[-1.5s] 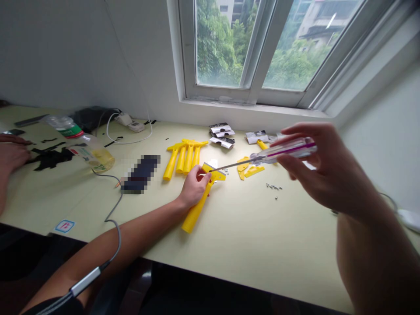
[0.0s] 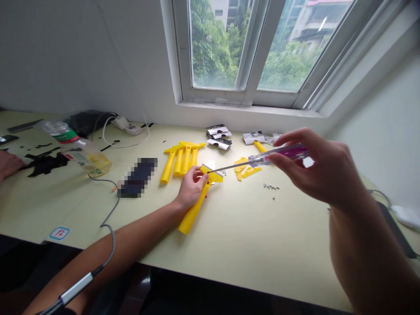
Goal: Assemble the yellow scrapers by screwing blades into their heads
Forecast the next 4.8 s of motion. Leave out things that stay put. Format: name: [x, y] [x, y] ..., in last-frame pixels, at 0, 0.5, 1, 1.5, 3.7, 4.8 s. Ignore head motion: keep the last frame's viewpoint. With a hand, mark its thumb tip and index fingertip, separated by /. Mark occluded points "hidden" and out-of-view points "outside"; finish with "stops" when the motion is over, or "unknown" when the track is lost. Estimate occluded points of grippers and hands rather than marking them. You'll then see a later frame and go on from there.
screwdriver with clear purple handle: [259, 159] [263, 184] [248, 201] [228, 219] [229, 212] [229, 212]
yellow scraper with blade: [196, 203] [194, 194] [192, 160] [218, 168] hidden [219, 147]
black and white cardboard sleeve: [220, 144] [220, 144] [220, 144] hidden [213, 159] [229, 154]
left hand: [211, 173]/[205, 171] [202, 169]/[200, 164] [200, 143]/[198, 139] [230, 155]/[222, 137] unknown
right hand: [268, 160]/[272, 141] [277, 148]/[280, 149] [259, 174]/[262, 179] [252, 213]/[253, 205] [212, 180]/[223, 144] [217, 172]/[235, 142]

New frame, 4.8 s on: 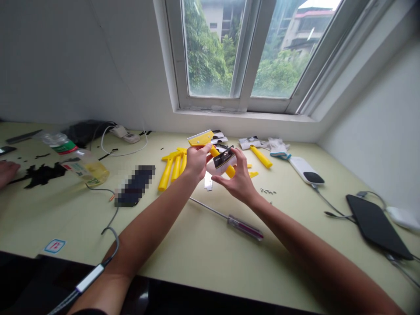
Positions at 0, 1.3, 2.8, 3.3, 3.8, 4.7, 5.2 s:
yellow scraper with blade: [215, 153] [236, 186] [270, 149] [267, 146] [263, 156] [248, 171] [261, 166]
black and white cardboard sleeve: [224, 160] [225, 160] [264, 137] [256, 137] [248, 140] [228, 150] [252, 139]
left hand: [212, 143]/[211, 143] [217, 142]/[219, 141] [243, 192]/[234, 179] unknown
right hand: [213, 178]/[230, 149] [234, 158]/[242, 150] [269, 151]/[269, 151] [269, 150]/[266, 148] [257, 154]/[252, 151] [247, 151]/[242, 156] [260, 140]/[263, 140]

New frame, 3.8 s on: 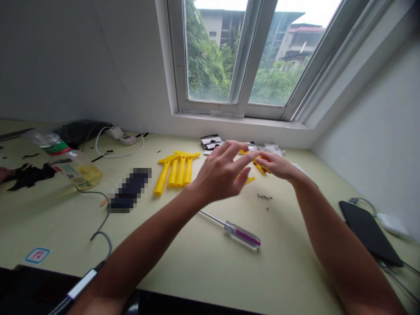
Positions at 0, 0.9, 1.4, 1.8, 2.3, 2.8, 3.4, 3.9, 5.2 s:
yellow scraper with blade: [261, 163] [246, 177] [259, 173] [261, 166] [263, 160] stops
black and white cardboard sleeve: [245, 147] [226, 156] [250, 146] stops
yellow scraper handle: [181, 169] [181, 169] [181, 169] [181, 169] [181, 169] [181, 169] [181, 169] [179, 172] [193, 160]
crumpled clear plastic bags: [274, 151] [274, 151] [272, 151] [271, 151] [270, 151] [281, 153] [298, 155] stops
left hand: [247, 172]/[264, 156] [217, 159]/[227, 155] [228, 167]/[237, 155] [224, 161]/[228, 157] [219, 155]/[222, 153] [220, 158]/[224, 156] [189, 157]/[188, 158] [193, 172]/[186, 169] [198, 175]/[189, 172]
right hand: [254, 160]/[249, 157] [244, 157]/[239, 162] [257, 147]/[260, 146] unknown

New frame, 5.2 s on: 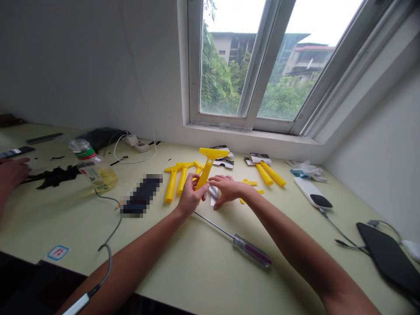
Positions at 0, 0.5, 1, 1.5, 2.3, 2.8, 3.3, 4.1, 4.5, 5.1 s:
yellow scraper handle: [206, 170] [206, 169] [206, 177] [218, 189] [225, 201] [220, 219] [209, 233] [202, 224] [203, 223] [206, 227]
metal scraper blade: [214, 193] [213, 190] [218, 175] [246, 176] [246, 178] [239, 191] [228, 201] [212, 187] [212, 186] [216, 190]
yellow plastic clamp plate: [247, 184] [247, 184] [247, 184] [247, 184] [247, 184] [247, 184] [247, 184] [247, 184] [248, 182] [245, 171]
left hand: [210, 184]/[201, 180] [210, 183]/[200, 179] [204, 182]/[208, 181] [214, 193]/[221, 194] [217, 203]/[228, 208] [227, 209]/[231, 206] [230, 204]/[227, 209] [215, 187]/[211, 196] [214, 187]/[211, 195] [219, 190]/[215, 200]
right hand: [215, 208]/[206, 186] [210, 198]/[207, 187] [220, 166]/[218, 170] [246, 173]/[247, 163] [240, 174]/[239, 171] [231, 185]/[230, 183] [223, 195]/[226, 197] [254, 183]/[254, 185] [252, 186]/[246, 181] [253, 171]/[248, 168]

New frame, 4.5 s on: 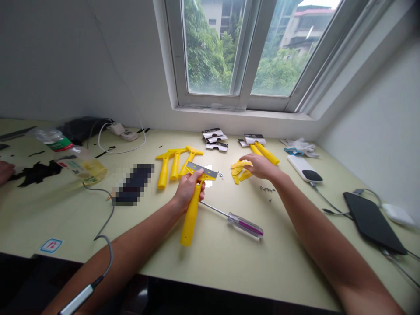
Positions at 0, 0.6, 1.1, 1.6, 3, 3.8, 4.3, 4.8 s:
yellow scraper handle: [193, 206] [196, 209] [196, 210] [196, 212] [198, 214] [191, 198] [196, 202] [197, 216]
metal scraper blade: [203, 170] [207, 173] [209, 176] [211, 178] hidden hidden hidden hidden
yellow plastic clamp plate: [241, 164] [238, 152] [224, 161] [219, 170] [213, 182] [196, 166] [203, 170] [213, 182]
small metal nut: hidden hidden hidden hidden hidden [221, 176] [224, 178] [212, 182]
left hand: [205, 170]/[202, 179] [210, 173]/[207, 183] [212, 175]/[211, 185] [214, 176]/[211, 185] [217, 181]/[214, 189] [202, 165]/[198, 172] [206, 171]/[204, 179] [222, 184]/[217, 192]
right hand: [245, 166]/[239, 162] [246, 152]/[240, 149] [231, 159]/[225, 157] [222, 170]/[220, 171] [216, 178]/[217, 182] [223, 176]/[225, 179] [226, 179]/[228, 182] [213, 183]/[215, 185]

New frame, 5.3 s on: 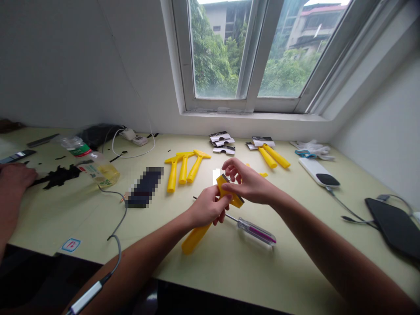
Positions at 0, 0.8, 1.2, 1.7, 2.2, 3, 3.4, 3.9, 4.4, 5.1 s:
yellow scraper handle: [205, 223] [219, 196] [218, 199] [217, 188] [216, 190] [209, 192] [209, 204] [212, 210] [210, 211] [210, 214]
yellow plastic clamp plate: [229, 192] [233, 190] [237, 191] [229, 182] [229, 182] [221, 173] [220, 172] [225, 178] [223, 179] [223, 181]
small metal screw: hidden hidden hidden hidden [270, 191] [269, 190] [257, 185] [238, 178] [234, 183] [234, 184]
left hand: [234, 194]/[228, 204] [229, 197]/[227, 177] [228, 200]/[236, 190] [221, 190]/[229, 177] [223, 191]/[231, 180] [223, 184]/[222, 169] [221, 178]/[220, 178] [230, 187]/[231, 185] [228, 188]/[231, 186] [229, 191]/[226, 185]
right hand: [224, 185]/[223, 173] [226, 181]/[226, 180] [230, 179]/[230, 178] [279, 192]/[275, 189] [277, 193]/[275, 192] [280, 192]/[273, 191] [263, 188]/[260, 191] [241, 184]/[238, 182] [237, 185]/[236, 185] [236, 187]/[236, 180]

